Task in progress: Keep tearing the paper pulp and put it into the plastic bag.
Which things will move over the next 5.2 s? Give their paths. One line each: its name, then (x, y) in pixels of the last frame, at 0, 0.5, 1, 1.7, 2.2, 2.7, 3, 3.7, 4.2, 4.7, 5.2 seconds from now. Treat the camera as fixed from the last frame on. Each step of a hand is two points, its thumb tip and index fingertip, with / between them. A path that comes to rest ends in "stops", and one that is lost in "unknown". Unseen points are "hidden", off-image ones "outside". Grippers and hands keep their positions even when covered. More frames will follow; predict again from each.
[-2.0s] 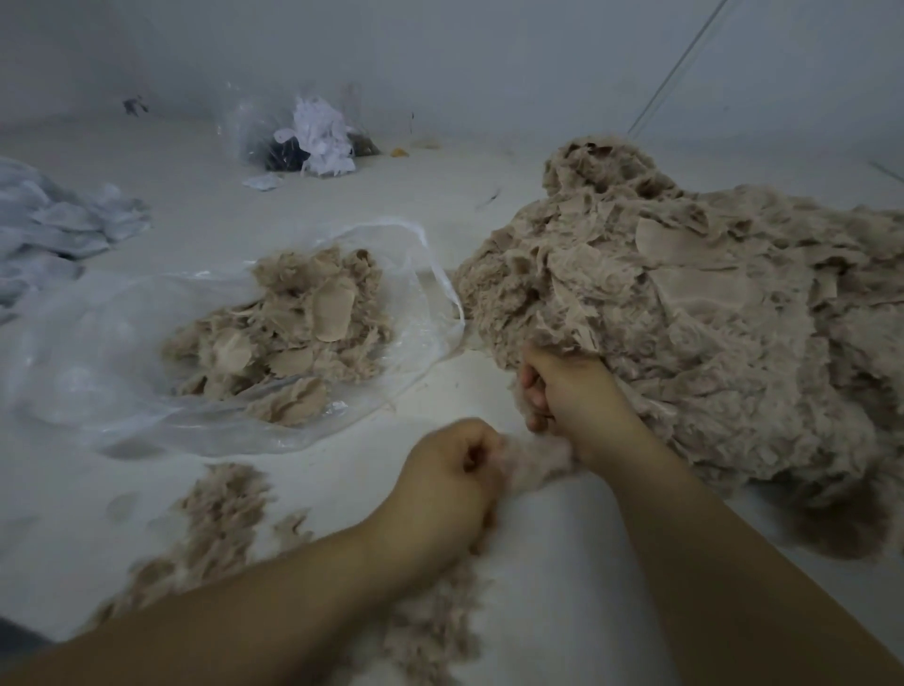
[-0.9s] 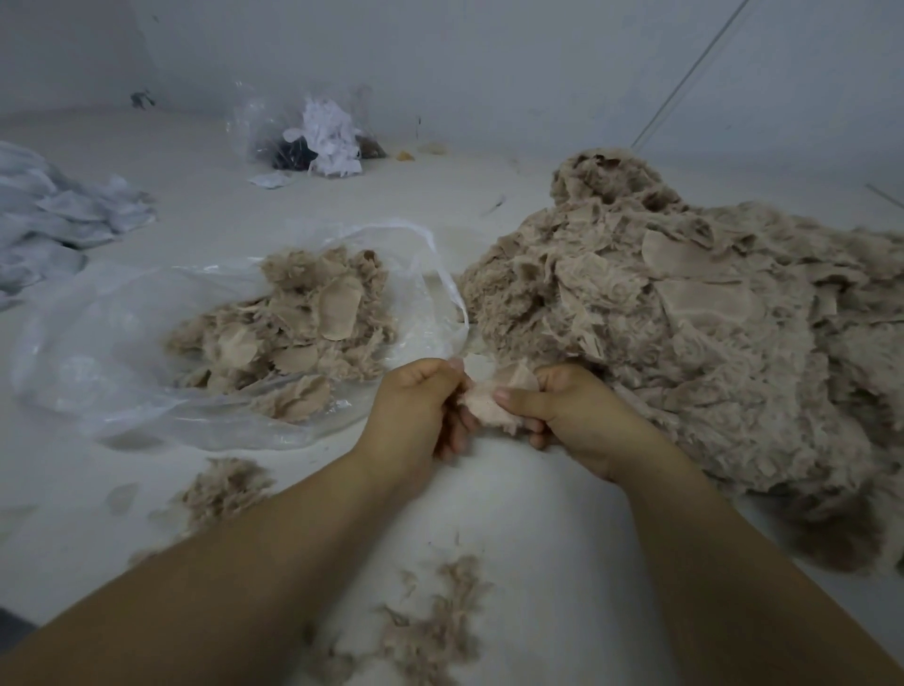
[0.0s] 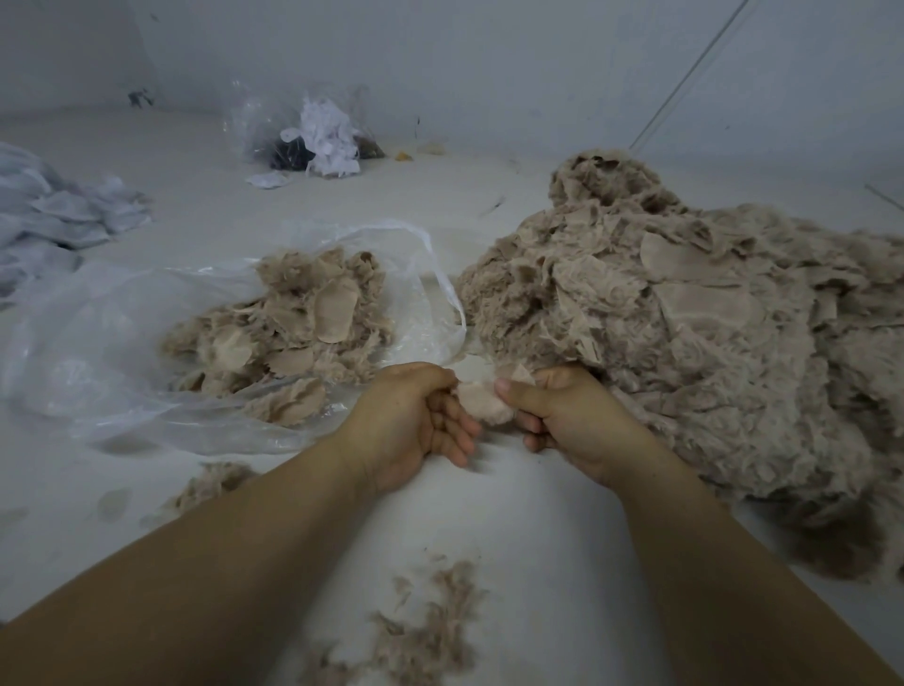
flat beige pulp piece: (487, 397) (487, 387) (338, 299) stops
flat beige pulp piece: hidden hidden (523, 358) (489, 386) (479, 388) (513, 393) (474, 382) (479, 408) (474, 427) (482, 414) (485, 425)
left hand: (459, 378)/(466, 393) (461, 369)/(460, 400) (533, 353)/(520, 327) (455, 413)/(456, 424) (448, 406)/(440, 416) (428, 396)/(421, 408) (438, 410)/(449, 407) (452, 394)/(449, 401) (499, 390)/(465, 404) (477, 400)/(481, 407) (463, 364)/(452, 381)
right hand: (489, 379)/(497, 409) (491, 376)/(494, 417) (512, 393)/(527, 418) (516, 345)/(504, 386) (488, 360)/(521, 394) (503, 338)/(513, 399) (495, 353)/(495, 408) (478, 391)/(488, 422) (475, 415)/(488, 420) (475, 400)/(485, 417) (486, 408)/(499, 421)

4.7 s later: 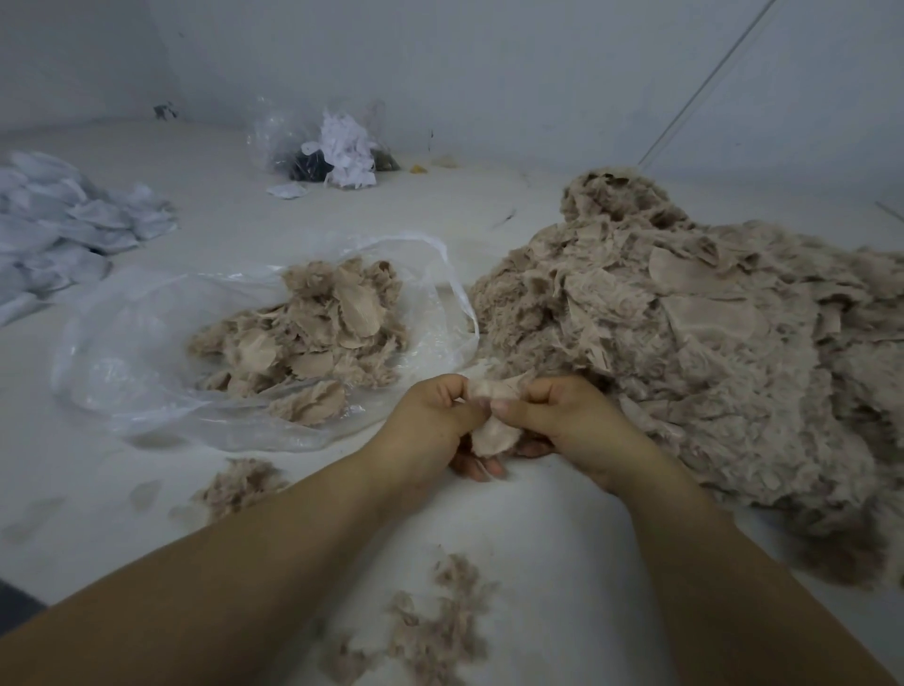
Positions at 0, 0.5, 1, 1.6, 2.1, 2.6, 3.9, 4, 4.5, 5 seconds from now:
flat beige pulp piece: (496, 417) (498, 429) (500, 397) (491, 413) (490, 410) (394, 315) (348, 296) stops
left hand: (490, 404)/(494, 411) (476, 370)/(466, 386) (528, 414)/(499, 421) (495, 420)/(480, 439) (491, 407)/(489, 422) (412, 327)/(422, 334) (461, 415)/(495, 393) (472, 413)/(490, 386) (461, 411)/(463, 378) (490, 387)/(491, 389)
right hand: (489, 404)/(498, 421) (499, 412)/(512, 425) (503, 394)/(517, 419) (503, 373)/(506, 408) (493, 398)/(497, 416) (507, 390)/(514, 412) (497, 392)/(498, 407) (494, 398)/(504, 410) (502, 408)/(514, 405) (491, 399)/(509, 412)

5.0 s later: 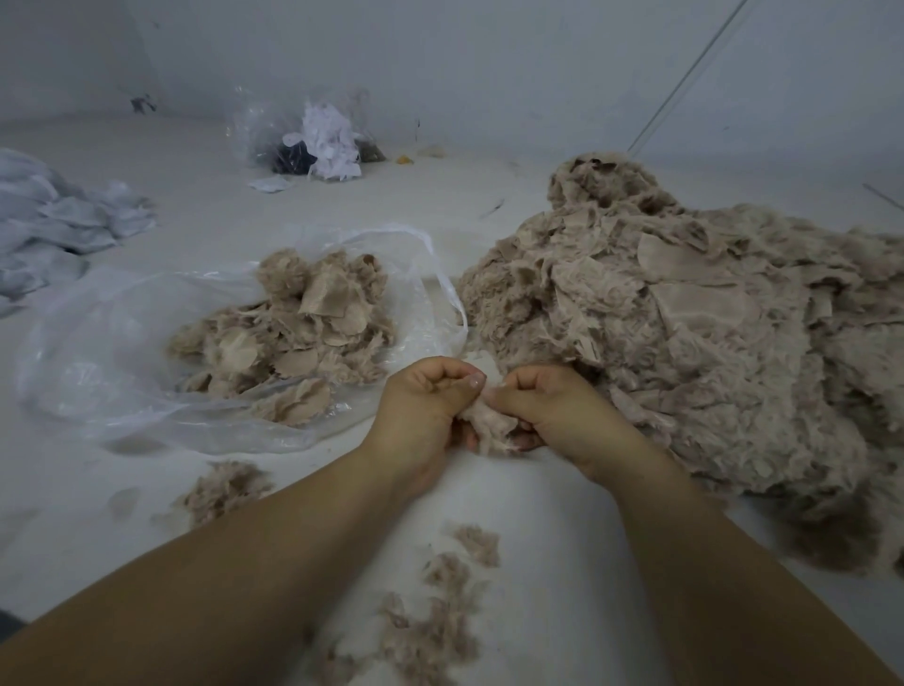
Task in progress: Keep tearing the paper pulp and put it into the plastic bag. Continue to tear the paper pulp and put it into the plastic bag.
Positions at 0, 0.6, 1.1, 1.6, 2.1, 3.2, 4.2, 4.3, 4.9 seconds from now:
flat beige pulp piece: (487, 410) (488, 386) (483, 391) (339, 295) stops
flat beige pulp piece: hidden hidden hidden hidden hidden (490, 369) (497, 392) (495, 392) (494, 401)
left hand: (478, 381)/(480, 383) (511, 429)/(498, 423) (495, 398)/(473, 425) (471, 353)/(469, 347) (487, 355)/(490, 368) (458, 380)/(470, 381) (473, 391)/(466, 379) (478, 391)/(467, 374) (461, 411)/(472, 394)
right hand: (480, 393)/(498, 406) (489, 380)/(495, 402) (483, 389)/(498, 402) (507, 359)/(499, 399) (519, 345)/(500, 383) (507, 355)/(497, 378) (486, 363)/(490, 390) (481, 383)/(490, 398) (509, 361)/(492, 385)

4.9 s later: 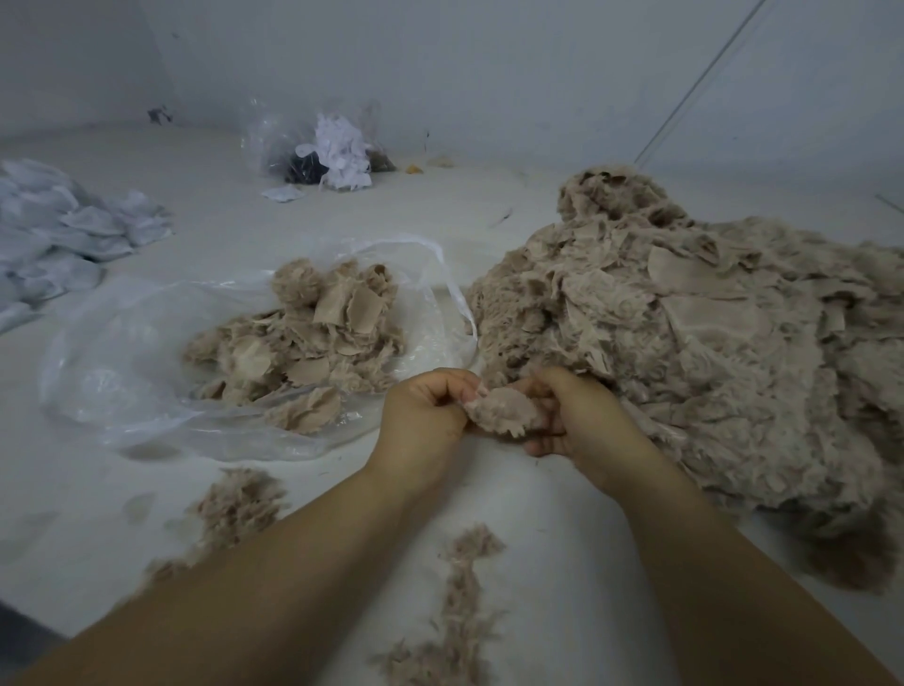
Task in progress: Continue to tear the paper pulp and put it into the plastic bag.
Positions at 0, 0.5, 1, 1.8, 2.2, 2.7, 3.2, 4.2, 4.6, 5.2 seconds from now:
flat beige pulp piece: (504, 412) (504, 411) (508, 414) (528, 422) (524, 409) (505, 399) (362, 292) (373, 305) stops
left hand: (471, 420)/(482, 405) (510, 423)/(481, 401) (491, 396)/(489, 397) (546, 410)/(529, 448) (520, 537)/(520, 536) (498, 394)/(493, 418) (382, 306)/(401, 311) (437, 355)/(446, 377) (557, 510)/(564, 544) (538, 487)/(533, 503)
right hand: (519, 371)/(502, 396) (504, 392)/(502, 405) (496, 390)/(499, 412) (507, 373)/(519, 412) (511, 372)/(516, 406) (507, 372)/(498, 408) (511, 374)/(513, 411) (503, 379)/(504, 410) stops

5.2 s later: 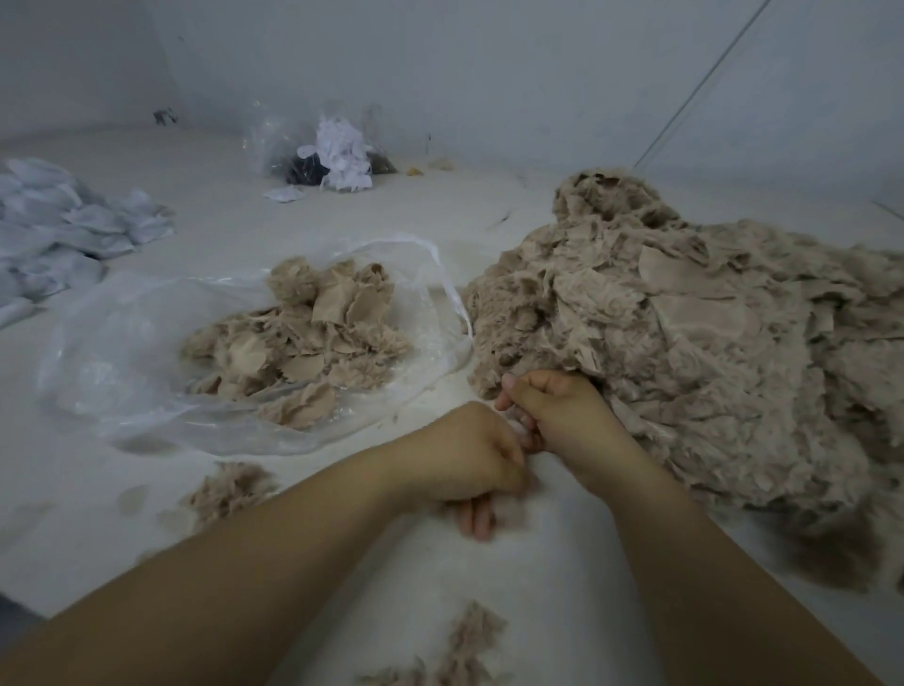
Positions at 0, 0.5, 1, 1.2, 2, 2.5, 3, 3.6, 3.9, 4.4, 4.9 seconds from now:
flat beige pulp piece: hidden (488, 365) (503, 400) (502, 401) (490, 411) (490, 395) (479, 434) (492, 414) (489, 412) (482, 390) (385, 296)
small pulp scrap: hidden hidden hidden hidden hidden hidden (453, 465) (447, 497) stops
left hand: (528, 484)/(522, 500) (484, 377)/(474, 388) (506, 428)/(494, 434) (491, 419)/(459, 417) (449, 394)/(464, 403) (502, 416)/(486, 417) (502, 393)/(478, 428) (489, 427)/(473, 452) (490, 410)/(473, 437) (458, 372)/(458, 407) (415, 335)/(416, 323)
right hand: (500, 374)/(497, 407) (502, 372)/(500, 403) (507, 361)/(503, 379) (510, 360)/(512, 381) (497, 385)/(494, 406) (502, 369)/(512, 398) (481, 403)/(493, 422) (502, 382)/(497, 403) (491, 377)/(488, 405) (499, 375)/(502, 407) (501, 409)/(490, 410)

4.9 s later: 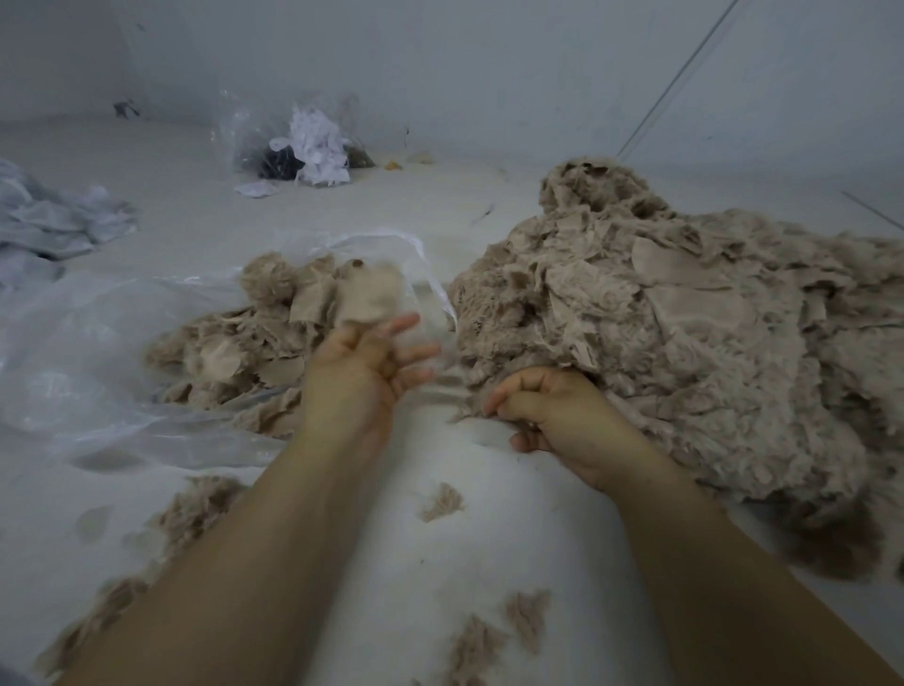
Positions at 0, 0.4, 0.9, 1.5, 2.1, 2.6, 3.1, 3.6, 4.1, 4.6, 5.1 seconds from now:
flat beige pulp piece: (369, 293) (334, 325) (287, 368) stops
ragged beige pulp clump: hidden hidden hidden (481, 390) (472, 388) (477, 384) (472, 372) (438, 357) (435, 364) (400, 340) (354, 347)
left hand: (401, 333)/(402, 321) (492, 399)/(478, 403) (511, 461)/(508, 478) (471, 390)/(460, 385) (451, 369)/(459, 389) (471, 400)/(481, 406) (458, 375)/(476, 385) (417, 339)/(421, 385) (425, 340)/(437, 383) (398, 331)/(410, 374) (455, 389)/(483, 332)
right hand: (493, 408)/(483, 409) (503, 391)/(489, 392) (512, 374)/(490, 360) (503, 389)/(482, 389) (487, 375)/(504, 392) (490, 383)/(521, 385) (489, 386)/(487, 408) (498, 397)/(481, 394) (484, 403)/(472, 378) (492, 407)/(498, 409) (479, 382)/(473, 396)

